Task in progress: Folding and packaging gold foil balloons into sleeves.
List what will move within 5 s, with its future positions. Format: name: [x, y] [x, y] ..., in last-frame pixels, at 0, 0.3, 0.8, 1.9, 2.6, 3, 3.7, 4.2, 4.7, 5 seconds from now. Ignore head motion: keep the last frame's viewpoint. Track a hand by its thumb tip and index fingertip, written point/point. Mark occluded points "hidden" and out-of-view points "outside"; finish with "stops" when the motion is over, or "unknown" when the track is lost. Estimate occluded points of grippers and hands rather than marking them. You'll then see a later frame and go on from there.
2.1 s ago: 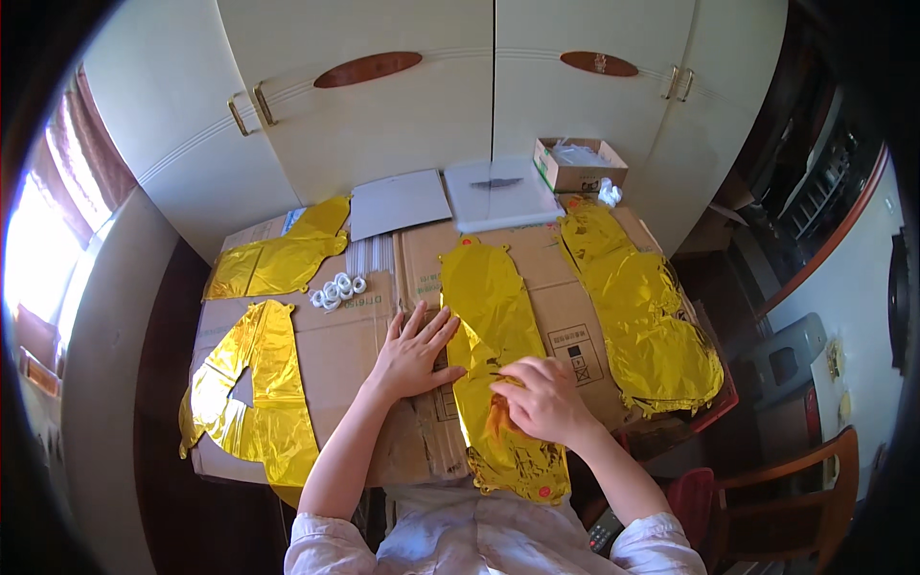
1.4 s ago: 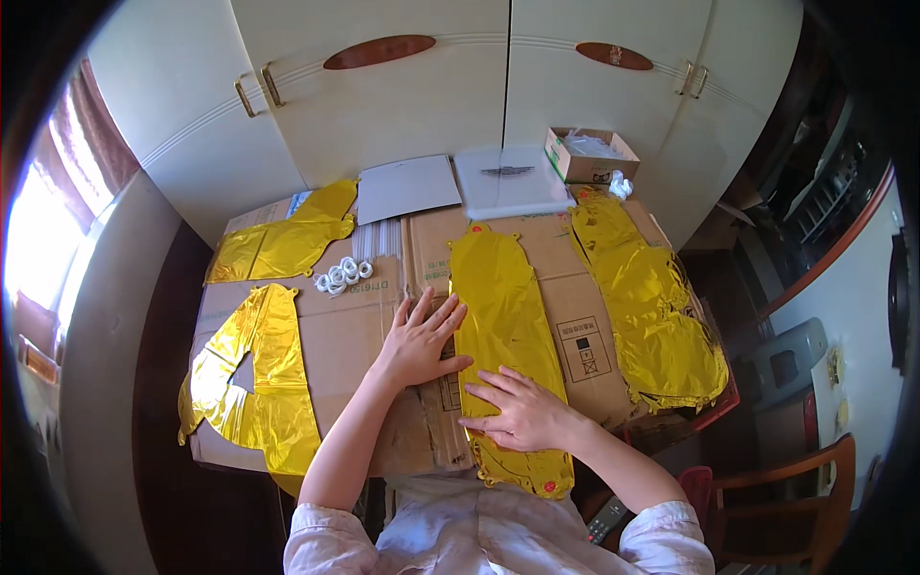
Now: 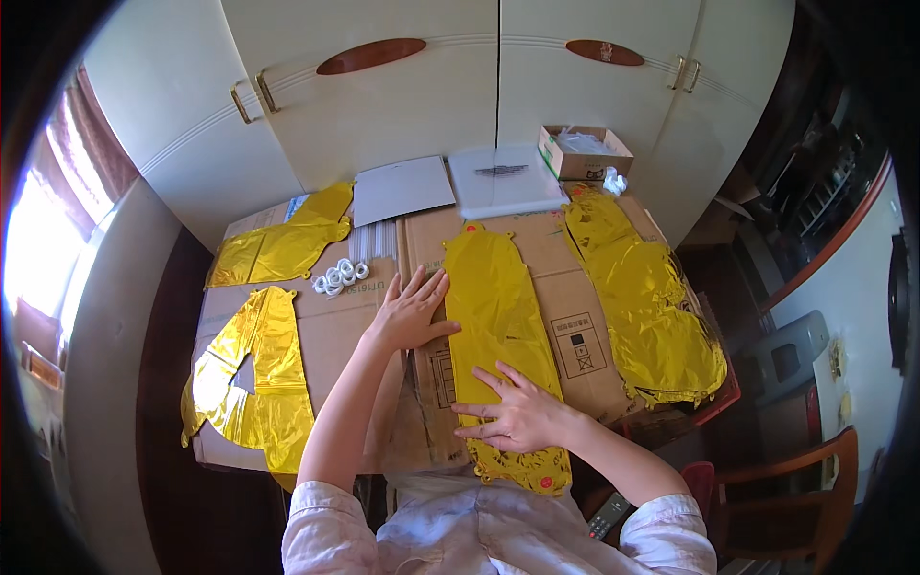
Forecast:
left hand: [459, 332]/[442, 275] [447, 300]/[441, 266] [442, 283]/[428, 250] [466, 371]/[456, 310] [466, 433]/[468, 352] [467, 433]/[469, 354] [466, 364]/[447, 296] [463, 368]/[445, 288] [457, 356]/[438, 279] [451, 327]/[432, 274]
right hand: [484, 441]/[458, 437] [485, 442]/[458, 437] [484, 438]/[454, 418] [507, 389]/[490, 373] stops

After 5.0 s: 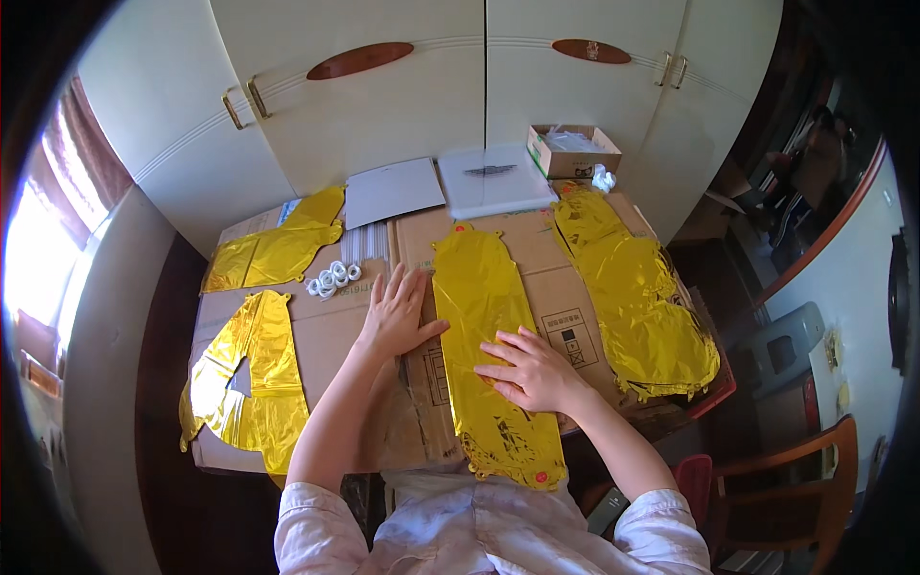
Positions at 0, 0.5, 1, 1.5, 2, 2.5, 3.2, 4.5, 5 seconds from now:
long folded gold foil balloon: [489, 346] [489, 346] [489, 346] [489, 346] [489, 346] [496, 351] [495, 351] [501, 401] [501, 401]
left hand: [443, 326]/[423, 275] [448, 379]/[439, 309] [456, 427]/[456, 340] [467, 390]/[465, 328] [465, 390]/[462, 333] unknown
right hand: [497, 387]/[481, 370] [499, 387]/[482, 370] [500, 386]/[483, 370] [501, 381]/[484, 354] [560, 397]/[561, 380] [558, 448]/[549, 454] [558, 449]/[547, 454] [595, 390]/[598, 383] [588, 381]/[588, 376]

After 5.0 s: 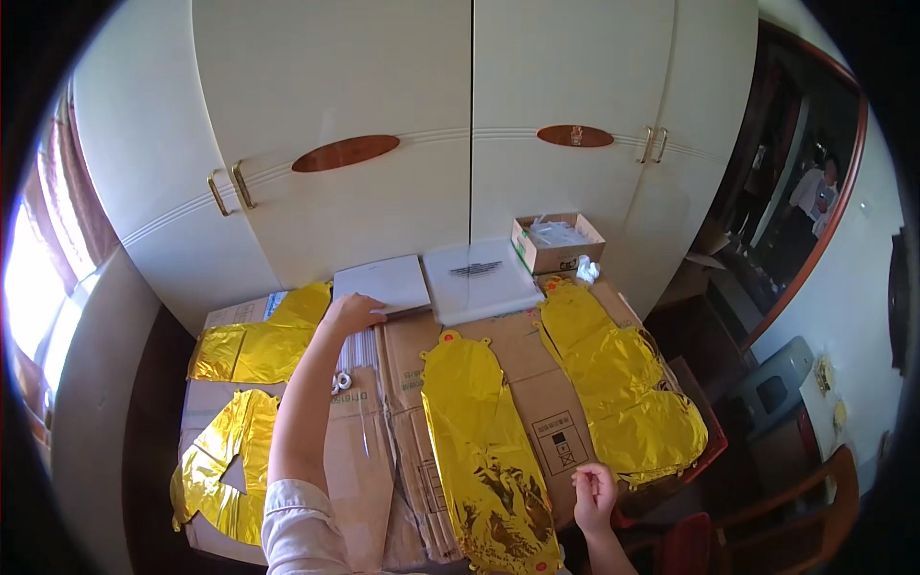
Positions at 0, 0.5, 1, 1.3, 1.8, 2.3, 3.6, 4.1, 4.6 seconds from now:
printed FALL packaging card with grey back: [382, 286] [421, 311] [472, 436] [472, 441] [472, 445] [476, 444] hidden [477, 444] [479, 443]
left hand: [382, 318]/[377, 309] [376, 262]/[372, 251] [463, 385]/[455, 376] [473, 417]/[474, 388] [490, 469]/[504, 435] [491, 470]/[507, 435] unknown
right hand: [578, 475]/[578, 471] [579, 461]/[582, 443] [525, 438]/[527, 409] [521, 441]/[519, 426] [525, 445]/[522, 432] [532, 471]/[528, 443] outside outside [568, 547]/[531, 528]

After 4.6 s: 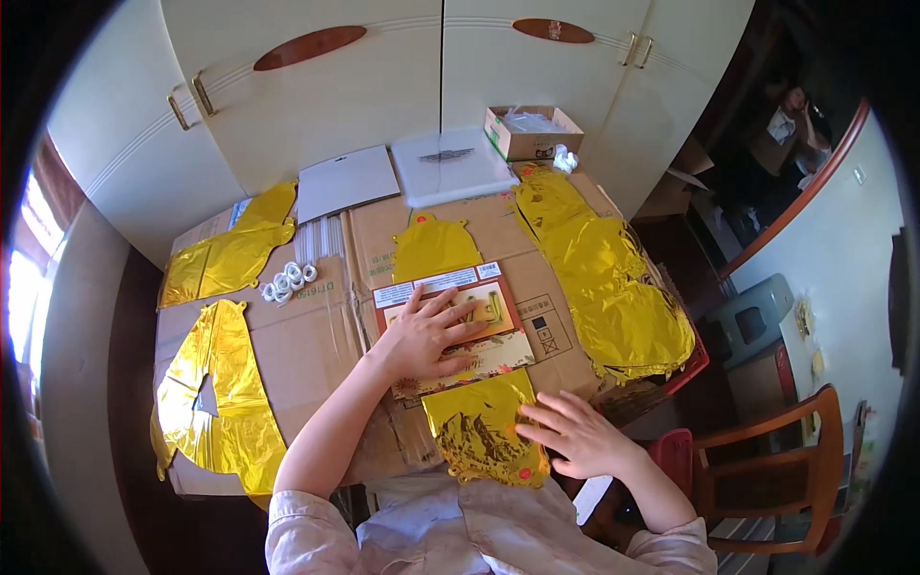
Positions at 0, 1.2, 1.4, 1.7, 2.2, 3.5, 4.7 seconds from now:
long folded gold foil balloon: [473, 397] [463, 377] [454, 333] [455, 329] [449, 329] [450, 333] [449, 322]
left hand: [469, 361]/[482, 322] [459, 359]/[475, 319] [446, 359]/[464, 321] [448, 361]/[464, 322] [447, 358]/[461, 323] [413, 370]/[403, 359] unknown
right hand: [555, 450]/[515, 425] [504, 367]/[503, 353] [480, 322]/[503, 324] [491, 324]/[493, 289] [483, 342]/[481, 290] [476, 341]/[470, 291] [475, 299]/[475, 274]

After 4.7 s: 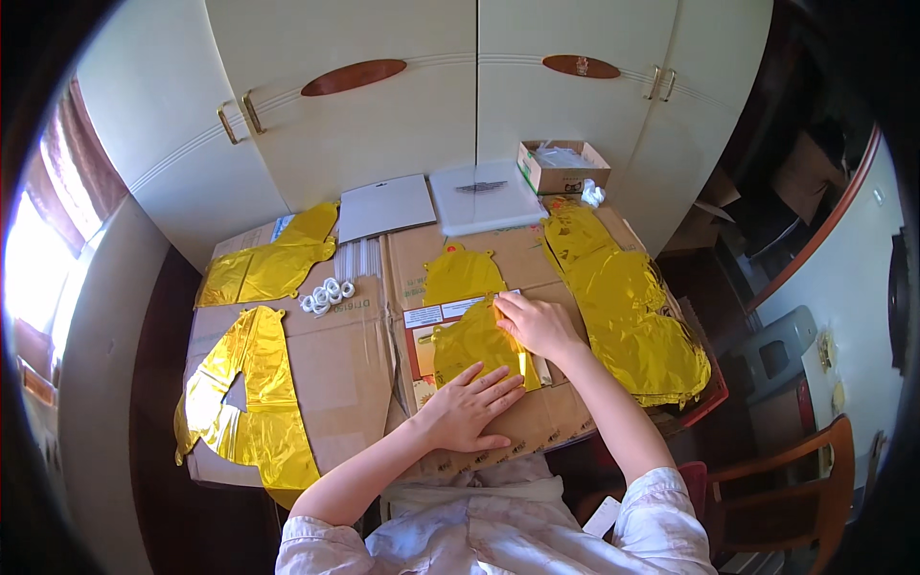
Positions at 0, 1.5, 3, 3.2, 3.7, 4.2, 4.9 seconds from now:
long folded gold foil balloon: [476, 345] [479, 336] [477, 339] [478, 337] [476, 367] [478, 370] [481, 373]
printed FALL packaging card with grey back: [471, 349] [471, 349] [471, 349] [472, 351] [472, 370] [551, 229] [552, 302]
right hand: [502, 325]/[503, 302] [500, 298]/[494, 289] [476, 284]/[484, 261] [496, 286]/[502, 270] [505, 314]/[498, 302] [615, 212]/[615, 199] [645, 303]/[650, 286]

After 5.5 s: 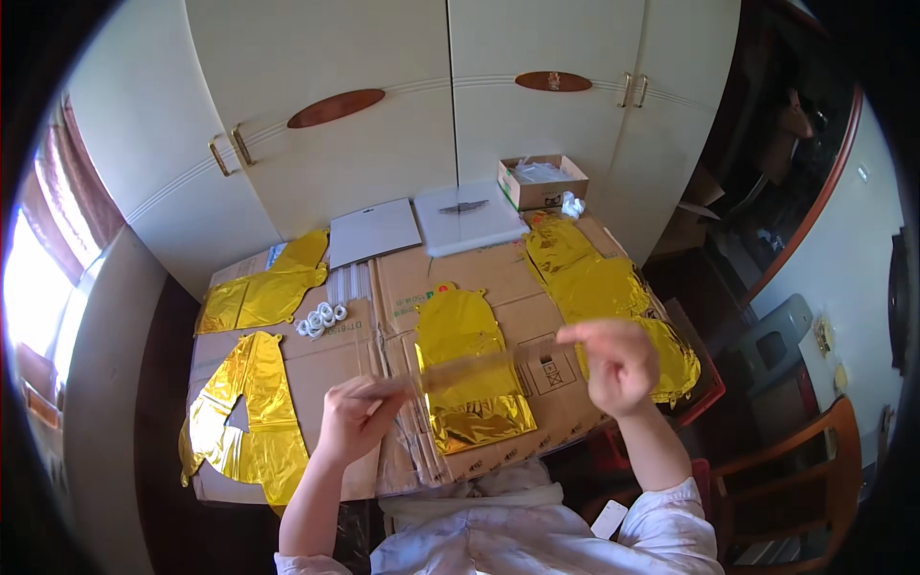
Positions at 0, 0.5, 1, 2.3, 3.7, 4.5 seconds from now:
long folded gold foil balloon: [470, 365] [470, 378] [470, 383] [460, 339] [450, 333] [474, 398]
printed FALL packaging card with grey back: [463, 368] [403, 303] [401, 322] [485, 418] [481, 410] [487, 416]
left hand: [394, 399]/[399, 381] [362, 353]/[366, 348] [362, 361]/[365, 357] [423, 440]/[445, 419] [495, 453]/[491, 409] [495, 456]/[489, 413]
right hand: [594, 332]/[596, 324] [507, 377]/[517, 352] [512, 380]/[512, 358] [496, 409]/[484, 386] [473, 332]/[476, 327] [515, 399]/[503, 390]

